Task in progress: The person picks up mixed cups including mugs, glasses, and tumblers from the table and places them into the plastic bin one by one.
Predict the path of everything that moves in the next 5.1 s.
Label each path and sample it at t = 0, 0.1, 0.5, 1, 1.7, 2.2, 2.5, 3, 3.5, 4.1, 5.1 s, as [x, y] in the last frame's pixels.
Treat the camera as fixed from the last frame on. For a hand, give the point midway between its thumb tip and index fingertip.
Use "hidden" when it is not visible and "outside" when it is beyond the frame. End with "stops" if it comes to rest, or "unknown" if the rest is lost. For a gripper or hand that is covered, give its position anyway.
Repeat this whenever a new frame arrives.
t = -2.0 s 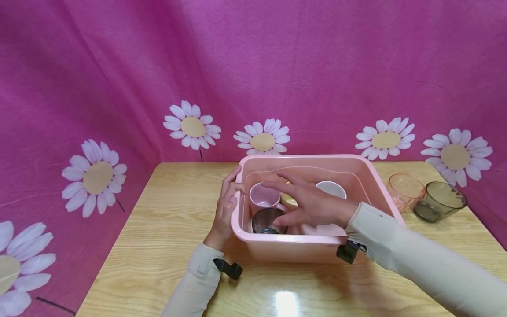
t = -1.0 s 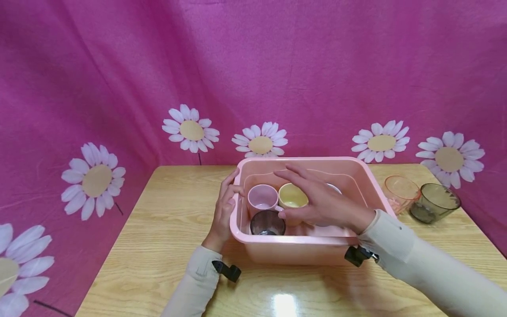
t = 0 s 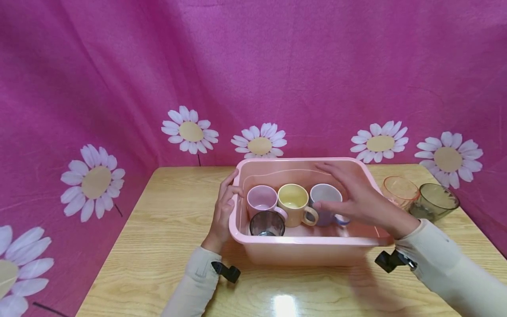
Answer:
clear pink glass: [399, 191] [399, 191] [399, 191] [399, 191] [399, 191] [399, 191] [399, 191] [399, 191] [399, 191] [389, 190] [386, 188]
right hand: [316, 184] [321, 183] [341, 180] [363, 175] [390, 177] [404, 182] [405, 186] [403, 186] [396, 182] [390, 177] [386, 179]

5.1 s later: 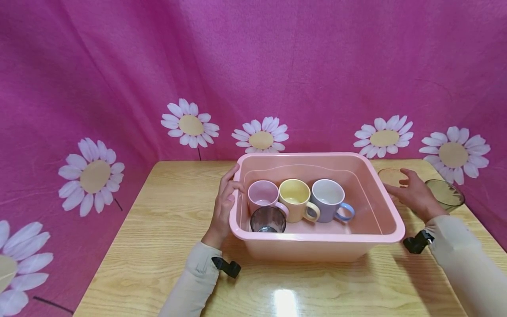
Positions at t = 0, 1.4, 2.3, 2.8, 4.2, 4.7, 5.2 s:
clear pink glass: [391, 186] [398, 183] [400, 181] [402, 177] [412, 166] [416, 162] [414, 158]
right hand: [389, 175] [397, 174] [397, 170] [399, 165] [411, 153] stops

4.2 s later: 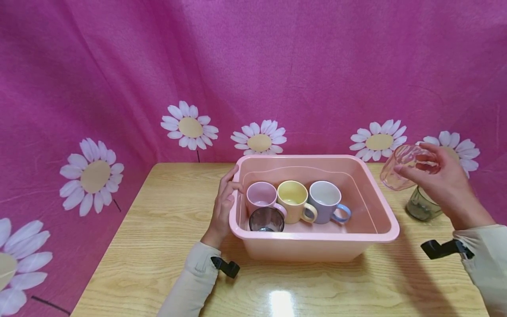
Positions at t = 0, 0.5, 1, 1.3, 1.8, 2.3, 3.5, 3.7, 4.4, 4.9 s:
clear pink glass: [406, 167] [410, 164] [407, 159] [405, 158] [395, 156] [383, 157] [347, 173] [343, 175] [326, 186] [323, 187]
right hand: [405, 155] [407, 154] [404, 152] [402, 150] [393, 150] [382, 150] [344, 165] [339, 168] [322, 179] [318, 180]

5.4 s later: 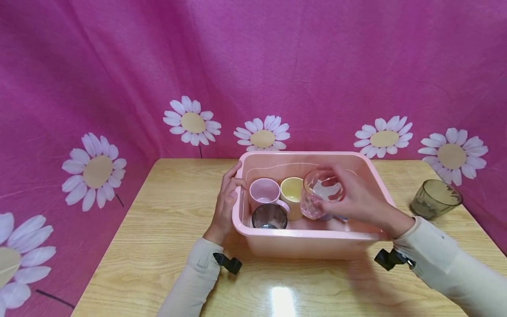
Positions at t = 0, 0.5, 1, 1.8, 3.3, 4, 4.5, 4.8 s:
clear pink glass: [321, 194] [314, 203] [310, 208] [308, 211] [305, 216] stops
right hand: [317, 185] [310, 198] [307, 206] [305, 209] [303, 212] [306, 208] stops

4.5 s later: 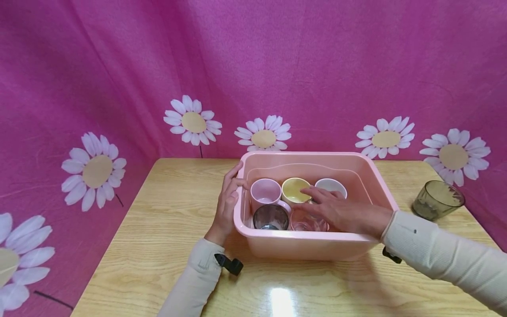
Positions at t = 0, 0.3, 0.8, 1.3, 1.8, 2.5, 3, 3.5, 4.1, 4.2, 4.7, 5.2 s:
right hand: [307, 208] [307, 210] [308, 209] [306, 209] [307, 207] [305, 205] [308, 194] [315, 184] [326, 168] [327, 167] [341, 169] [360, 171]

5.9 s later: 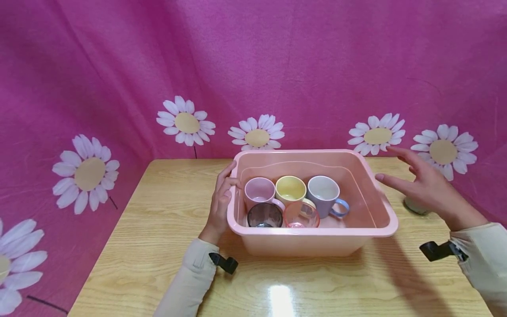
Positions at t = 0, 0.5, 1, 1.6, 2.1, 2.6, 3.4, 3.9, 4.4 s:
right hand: [380, 161] [403, 156] [417, 160] [427, 168] [428, 174] [425, 175] [428, 183] stops

